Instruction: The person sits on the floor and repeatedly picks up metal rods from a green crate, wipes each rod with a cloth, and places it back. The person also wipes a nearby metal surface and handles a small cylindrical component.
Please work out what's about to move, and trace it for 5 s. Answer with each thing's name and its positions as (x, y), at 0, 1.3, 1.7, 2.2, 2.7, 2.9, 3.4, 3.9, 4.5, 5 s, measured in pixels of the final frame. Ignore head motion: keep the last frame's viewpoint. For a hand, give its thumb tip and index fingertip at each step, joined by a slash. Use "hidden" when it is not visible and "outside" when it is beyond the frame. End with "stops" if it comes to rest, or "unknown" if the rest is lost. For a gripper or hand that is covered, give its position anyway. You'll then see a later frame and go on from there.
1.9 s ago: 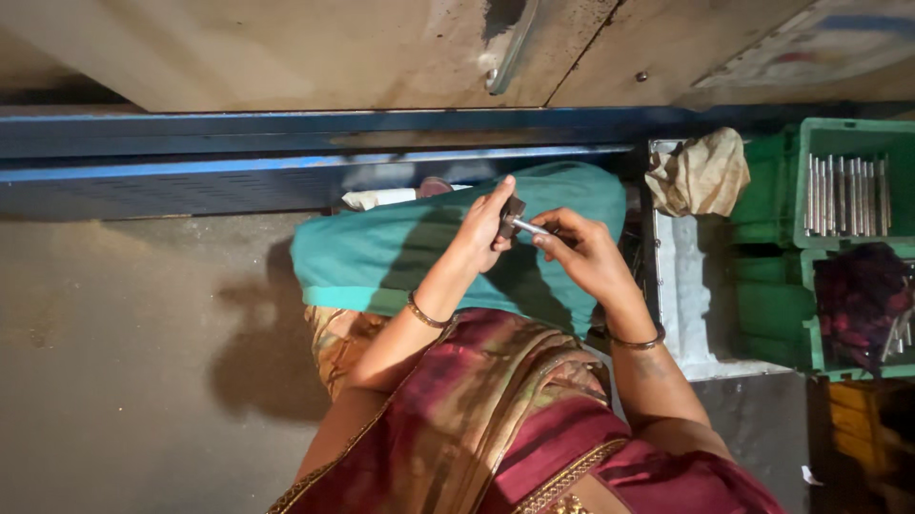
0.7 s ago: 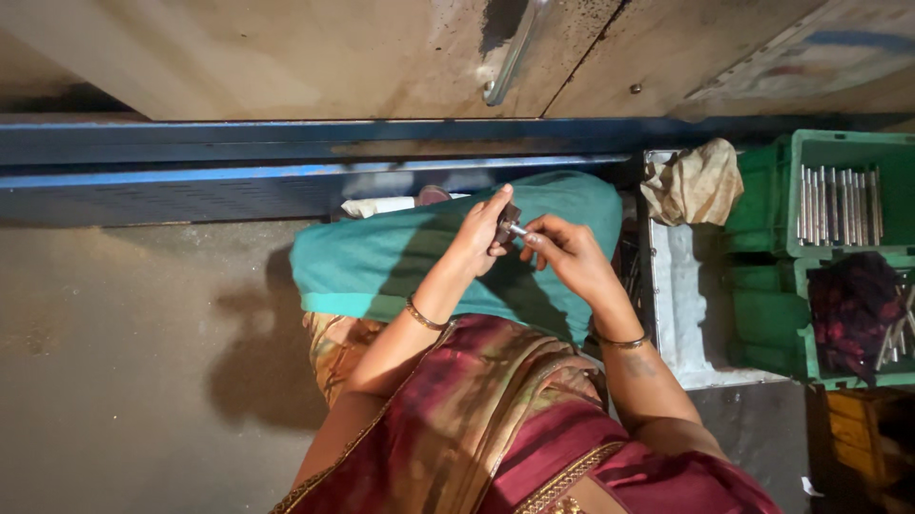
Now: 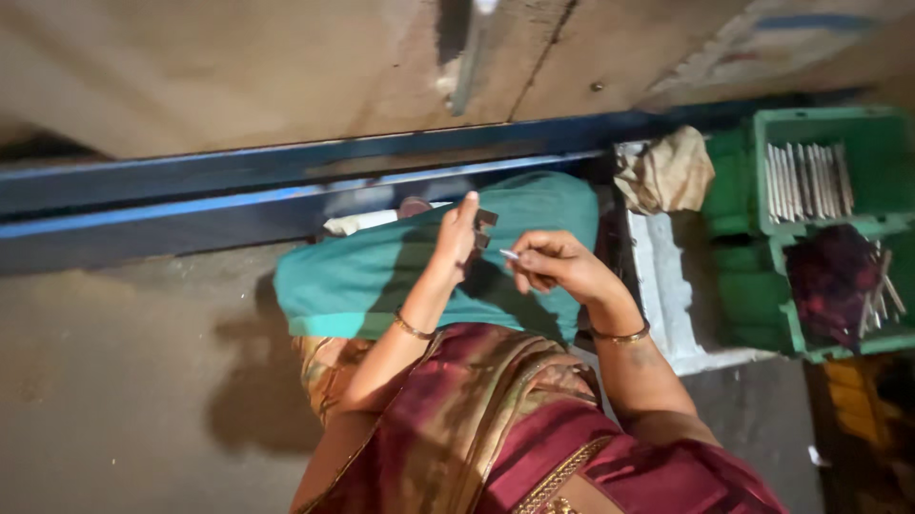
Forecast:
small dark notched gauge: (482, 230) (673, 265) stops
shiny steel rod: (516, 258) (735, 215) (854, 123) hidden hidden hidden hidden hidden hidden hidden
beige rag: (666, 173) (666, 173) (666, 173) (666, 173) (659, 172) (661, 174) (698, 158) (549, 234) (529, 232) (515, 214)
left hand: (471, 193)/(489, 219) (605, 236)/(614, 233) (603, 235)/(612, 232) (602, 234)/(612, 231) (605, 237)/(615, 235) (602, 236)/(613, 231) (577, 198)/(584, 181) (556, 188)/(580, 166) (541, 178)/(551, 152) (534, 168)/(543, 141)
right hand: (517, 252)/(512, 260) (730, 235)/(732, 218) (852, 127)/(859, 119) (837, 162)/(848, 145) (688, 142)/(712, 127) (705, 137)/(714, 136) (778, 110)/(783, 101) (561, 210)/(536, 187) (531, 185)/(578, 128) (519, 203)/(534, 163)

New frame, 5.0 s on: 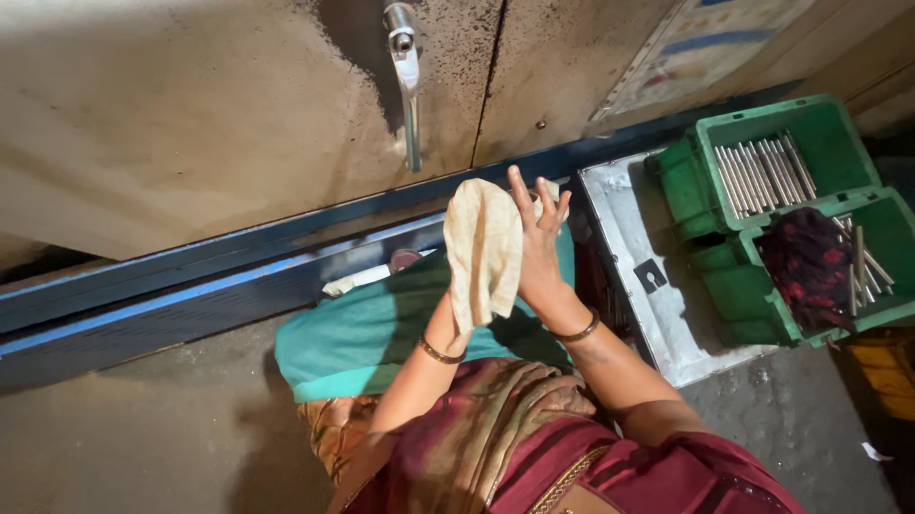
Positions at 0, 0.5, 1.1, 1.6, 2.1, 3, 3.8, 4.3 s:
beige rag: (483, 250) (509, 261) (511, 257) (498, 247) (521, 254) (570, 239) (639, 180) (644, 185)
dark red-patterned cloth: (808, 266) (808, 266) (808, 266) (808, 266) (808, 266) (808, 266) (808, 266) (804, 246)
left hand: (489, 206)/(496, 181) (515, 240)/(533, 214) (519, 226)/(532, 198) (513, 219)/(518, 188) (553, 260)/(537, 240) (552, 261)/(563, 213) (561, 255)/(572, 235) (579, 267)/(592, 248)
right hand: (483, 239)/(490, 201) (496, 244)/(496, 184) (543, 233)/(553, 154) (498, 258)/(527, 175) (596, 192)/(545, 167) (581, 205)/(570, 191) (620, 194)/(630, 168) (777, 252)/(829, 247)

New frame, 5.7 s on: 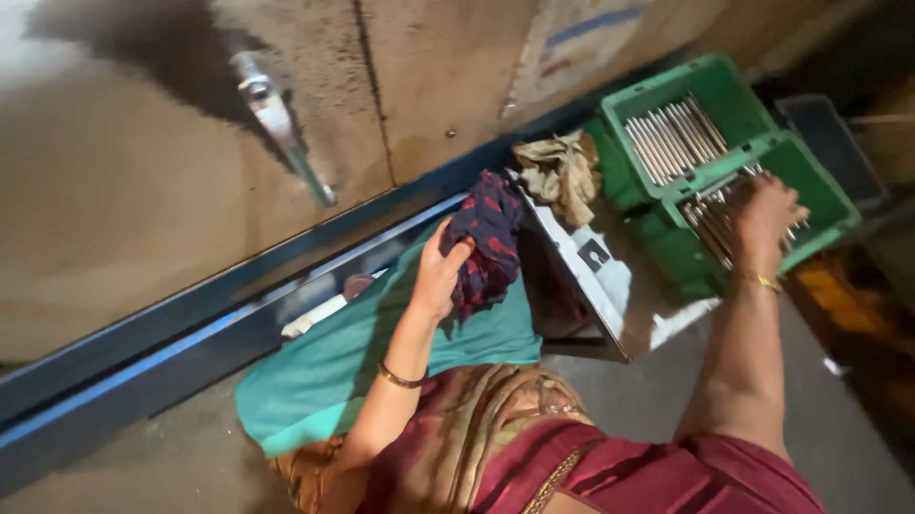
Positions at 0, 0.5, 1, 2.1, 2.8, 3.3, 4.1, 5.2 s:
dark red-patterned cloth: (485, 243) (488, 248) (460, 296) (458, 293) (423, 279) (478, 268) (723, 206) (676, 243)
shiny steel rod: hidden (542, 214) (486, 217) (479, 232) (472, 272) hidden hidden (446, 215)
left hand: (470, 243)/(473, 218) (470, 261)/(479, 215) (473, 259)/(471, 239) (496, 280)/(490, 254) (384, 234)/(416, 221) (501, 262)/(473, 236) (503, 281)/(509, 264) (444, 266)/(450, 245)
right hand: (747, 192)/(745, 178) (543, 223)/(542, 183) (469, 223)/(480, 186) (467, 237)/(458, 241) (507, 209)/(486, 230) (495, 226)/(463, 234) (757, 197)/(810, 190) (463, 178)/(449, 156)

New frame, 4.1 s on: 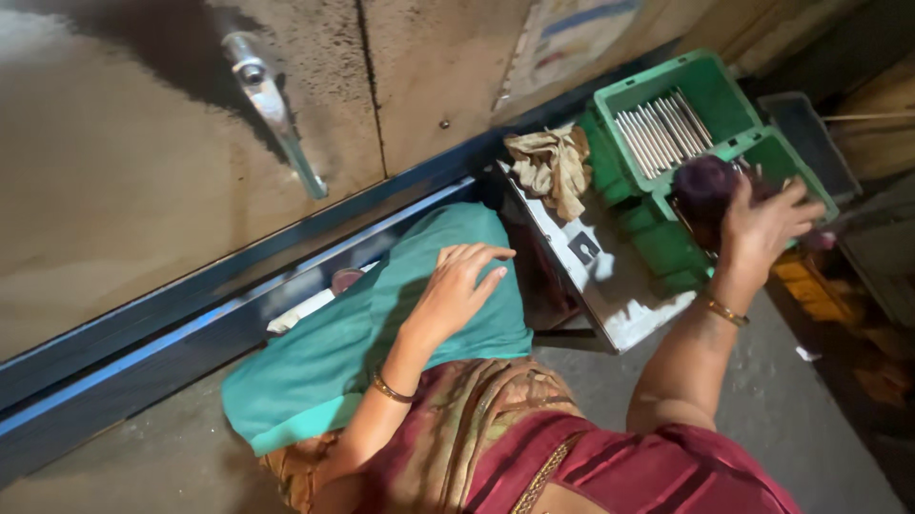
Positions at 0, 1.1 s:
dark red-patterned cloth: (713, 197) (679, 233)
left hand: (504, 272)/(509, 255) (447, 258)/(452, 236)
right hand: (744, 188)/(794, 181) (462, 168)/(447, 147)

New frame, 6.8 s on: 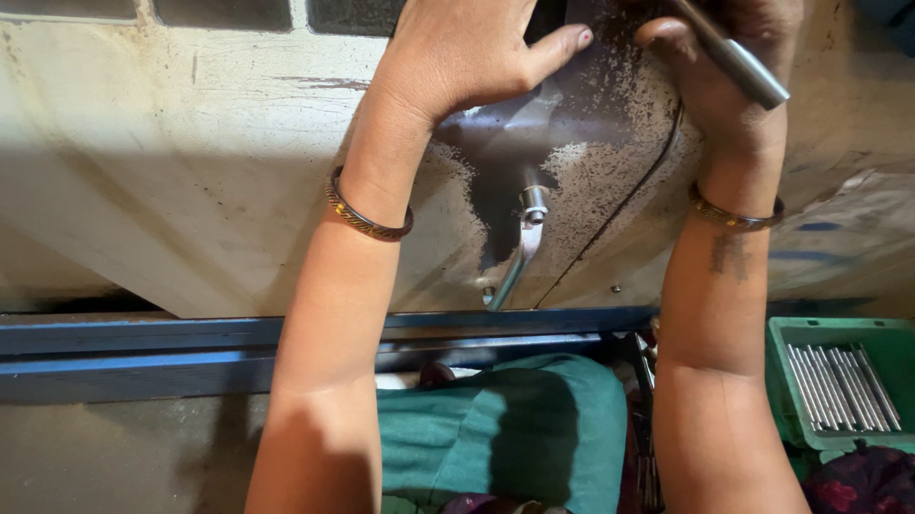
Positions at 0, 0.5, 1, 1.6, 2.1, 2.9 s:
shiny steel rod: (729, 51) (754, 49) (746, 51) (732, 49) (734, 49) (754, 45)
right hand: (644, 34)/(669, 1) (674, 8)/(686, 1) (662, 21)/(679, 5) (647, 23)/outside (659, 14)/outside (674, 11)/(687, 5)

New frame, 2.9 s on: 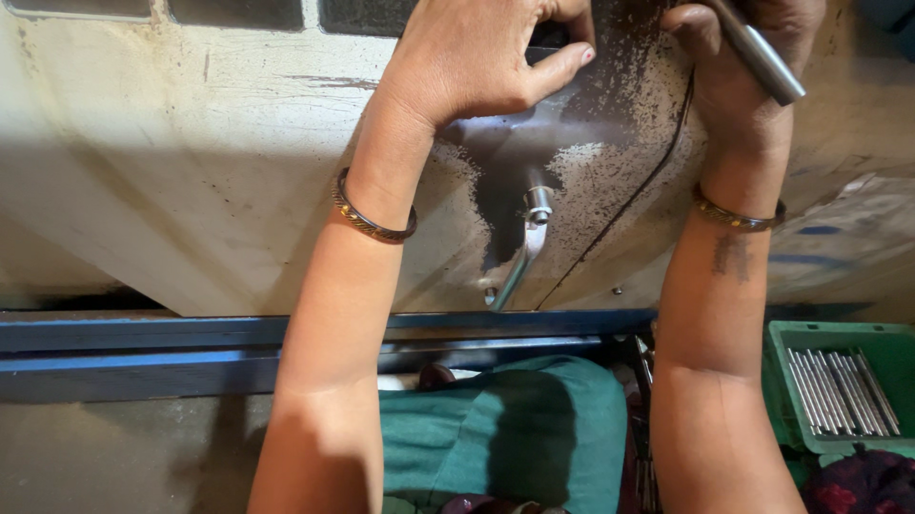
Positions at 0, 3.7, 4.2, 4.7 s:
shiny steel rod: (753, 47) (759, 36) (721, 42) (690, 48)
right hand: (674, 14)/(687, 8) outside unknown

